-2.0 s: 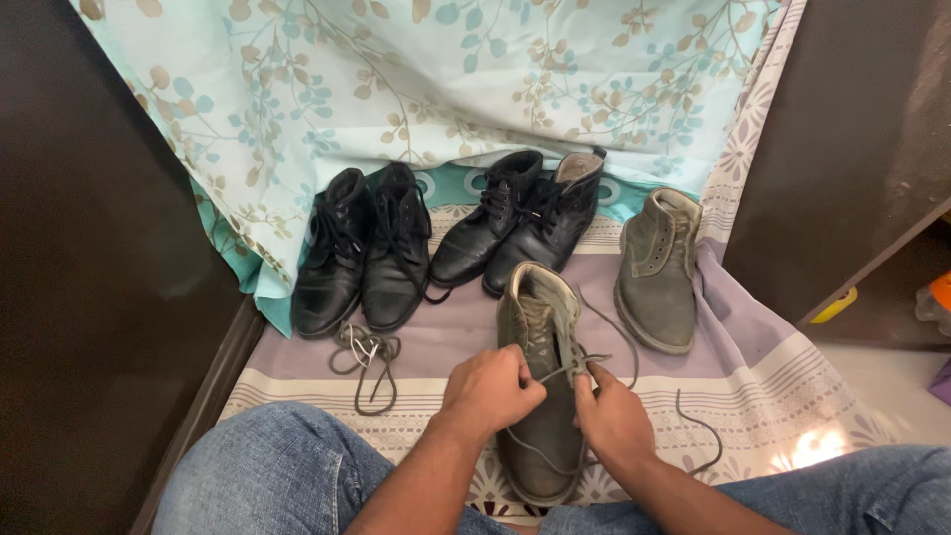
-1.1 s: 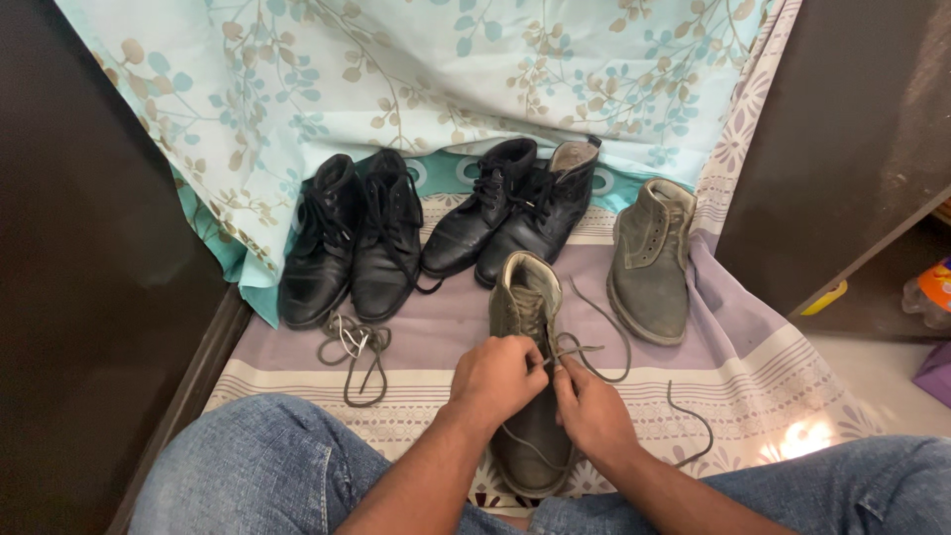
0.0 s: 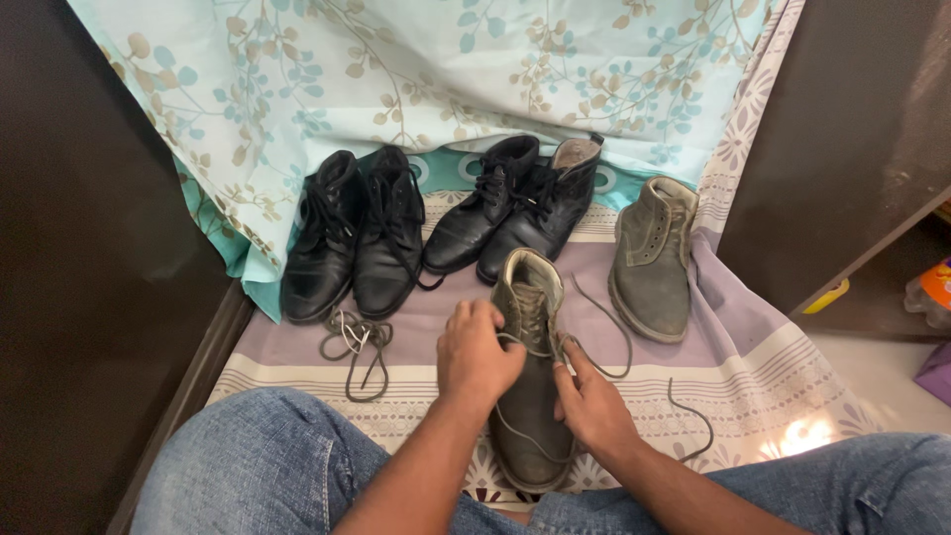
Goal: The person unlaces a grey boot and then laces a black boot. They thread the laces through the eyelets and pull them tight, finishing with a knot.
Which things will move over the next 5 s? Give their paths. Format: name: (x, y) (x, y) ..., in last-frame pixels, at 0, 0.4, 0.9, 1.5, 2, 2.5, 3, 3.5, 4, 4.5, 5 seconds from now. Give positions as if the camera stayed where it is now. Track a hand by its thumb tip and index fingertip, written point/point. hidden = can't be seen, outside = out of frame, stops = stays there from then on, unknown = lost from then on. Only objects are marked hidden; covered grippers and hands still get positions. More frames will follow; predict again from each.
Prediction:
grey shoelace: (523, 346) (533, 352) (524, 331) (497, 323) (547, 351) (531, 335) (502, 322) (530, 347) (536, 348) (523, 330) (495, 322)
left hand: (511, 342)/(495, 320) (528, 357)/(524, 347) (510, 315)/(501, 311) (455, 316)/(440, 312) (543, 349)/(534, 329) (527, 331)/(516, 329) (473, 307)/(459, 306) (515, 319)/(501, 305) (533, 349)/(525, 344) (513, 317)/(505, 317) (452, 296)/(440, 298)
right hand: (557, 367)/(568, 339) (556, 368)/(568, 337) (553, 368)/(573, 335) (550, 370)/(591, 324) (565, 366)/(599, 322) (561, 370)/(602, 321) (555, 375)/(614, 319) (549, 374)/(622, 315) (557, 374)/(609, 314) (554, 372)/(615, 313) (557, 370)/(618, 313)

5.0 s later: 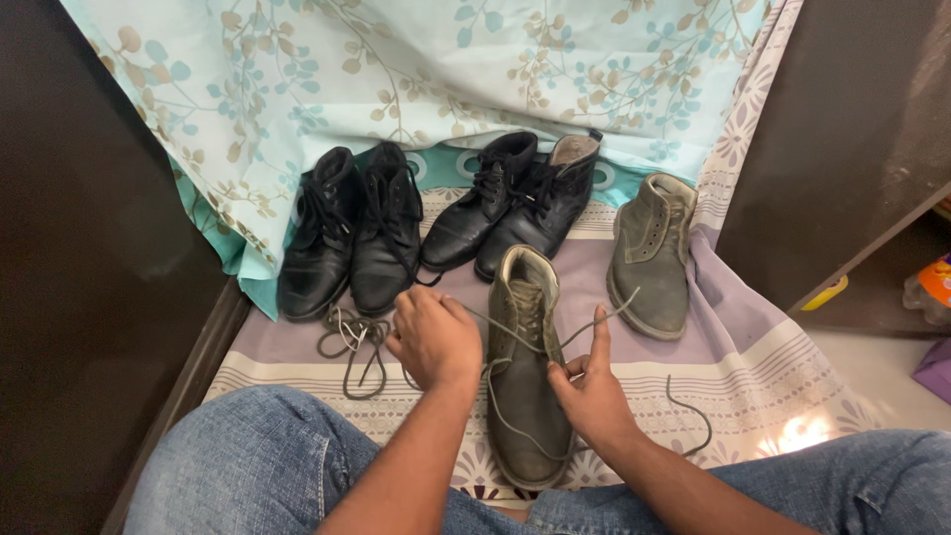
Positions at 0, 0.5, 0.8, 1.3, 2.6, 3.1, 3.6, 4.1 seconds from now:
grey shoelace: (490, 321) (540, 349) (534, 350) (519, 331) (536, 348) (533, 344) (521, 335) (500, 302)
left hand: (447, 296)/(435, 298) (541, 346)/(528, 330) (526, 359)/(525, 345) (508, 318)/(496, 315) (527, 346)/(524, 340) (521, 335)/(509, 329) (508, 322)/(495, 321) (478, 293)/(468, 293)
right hand: (552, 369)/(613, 312) (552, 369)/(611, 311) (550, 367)/(609, 313) (553, 369)/(611, 313) (548, 368)/(602, 316) (550, 368)/(593, 321) (559, 366)/(583, 324) (564, 362)/(576, 333)

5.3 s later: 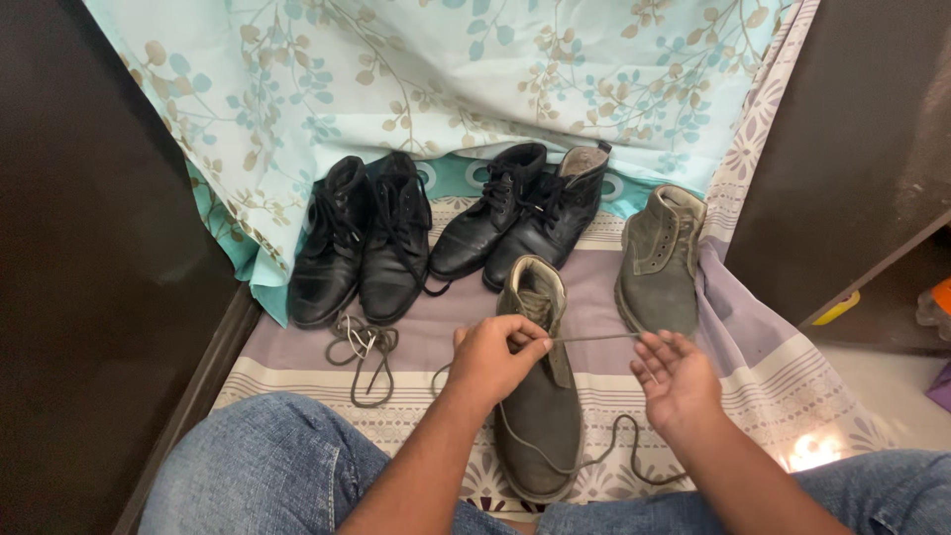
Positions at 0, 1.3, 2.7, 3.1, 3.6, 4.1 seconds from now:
grey shoelace: (572, 340) (579, 330) (591, 332) (582, 343) (555, 359) (544, 365)
left hand: (548, 345)/(541, 343) (547, 343)/(542, 340) (555, 356)/(549, 342) (508, 332)/(502, 331) (526, 353)/(494, 388) (503, 361)/(493, 367)
right hand: (676, 340)/(664, 334) (619, 323)/(620, 324) (646, 322)/(649, 326) (641, 335)/(652, 330) (555, 373)/(569, 343) (564, 366)/(571, 361)

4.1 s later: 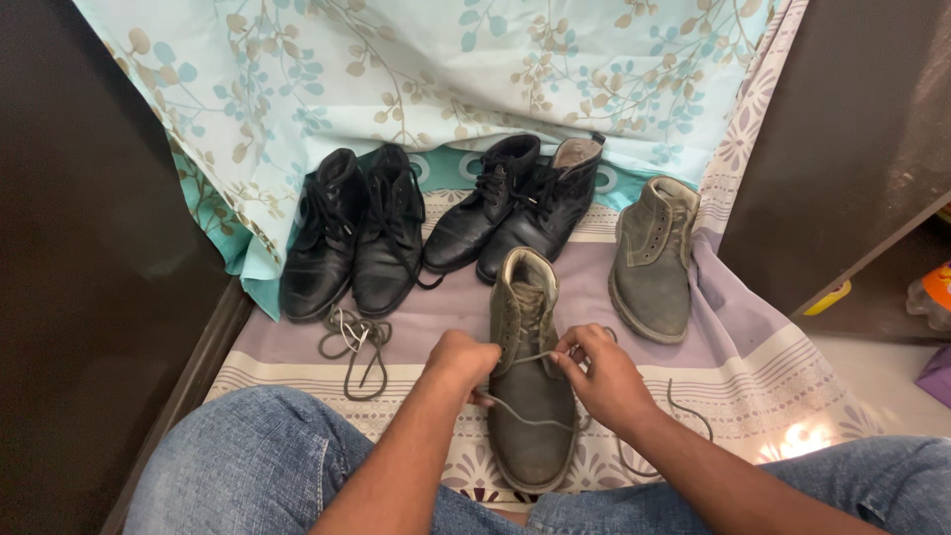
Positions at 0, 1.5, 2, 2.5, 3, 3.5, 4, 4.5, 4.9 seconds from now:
grey shoelace: (535, 358) (548, 355) (565, 347) (602, 342) (587, 353) (552, 357) (598, 336) (584, 336) (551, 356)
left hand: (494, 355)/(484, 361) (530, 391)/(489, 331) (526, 386)/(486, 327) (523, 385)/(487, 328) (522, 384)/(486, 326) (523, 382)/(487, 323) (521, 381)/(487, 324) (515, 390)/(484, 337) (483, 351)/(459, 344)
right hand: (555, 359)/(562, 354) (552, 360)/(561, 359) (570, 347)/(581, 348) (644, 332)/(649, 344) (583, 341)/(604, 322) (549, 363)/(559, 357) (625, 325)/(632, 331) (575, 347)/(586, 319) (558, 359)/(560, 350)

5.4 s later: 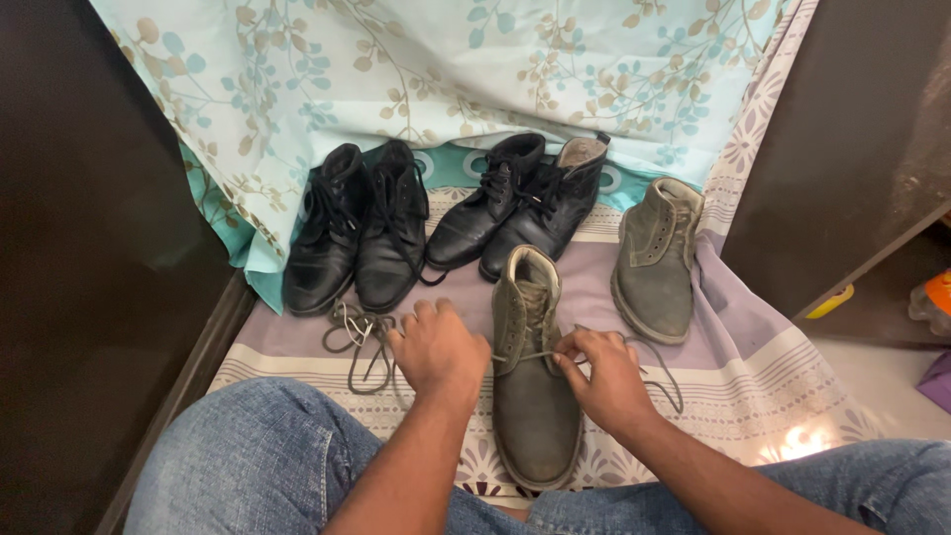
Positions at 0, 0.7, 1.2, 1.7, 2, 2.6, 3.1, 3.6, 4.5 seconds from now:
grey shoelace: (547, 355) (584, 335) (609, 345) (560, 353) (563, 353) (608, 327) (597, 337) (580, 358) (586, 344)
left hand: (468, 334)/(444, 311) (520, 373)/(491, 316) (521, 375)/(492, 319) (526, 376)/(493, 343) stops
right hand: (558, 360)/(561, 355) (590, 336)/(595, 338) (646, 336)/(651, 342) (552, 364)/(556, 351) (555, 360)/(562, 355) (623, 320)/(633, 323) (608, 333)/(633, 315) (558, 359)/(557, 351) (567, 344)/(576, 326)

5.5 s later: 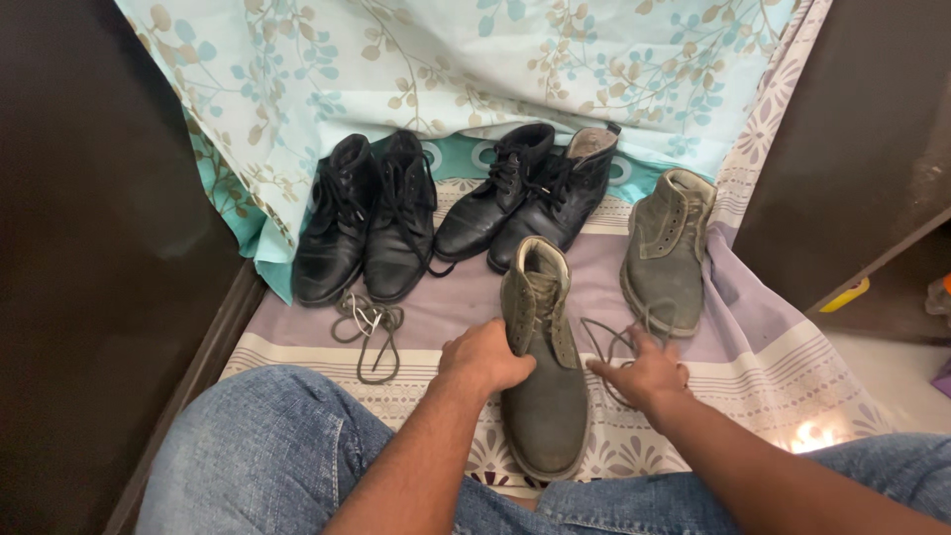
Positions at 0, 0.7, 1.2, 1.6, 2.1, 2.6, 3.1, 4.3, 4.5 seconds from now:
grey shoelace: (620, 349) (611, 362) (577, 328) (567, 338) (561, 353) (539, 327) (488, 265) (333, 322) (342, 319)
left hand: (527, 365)/(506, 342) (541, 364)/(519, 345) (563, 309)/(568, 340) (550, 332)/(535, 323) (568, 331)/(578, 327) (530, 278)/(537, 270) (481, 270)/(476, 260) (355, 314)/(305, 344) (374, 310)/(306, 325)
right hand: (589, 367)/(631, 328) (613, 353)/(617, 348) (575, 341)/(567, 330) (554, 356)/(545, 353) (630, 287)/(596, 290) (544, 333)/(536, 351) (523, 238)/(512, 236) (432, 277)/(422, 276) (521, 332)/(535, 308)

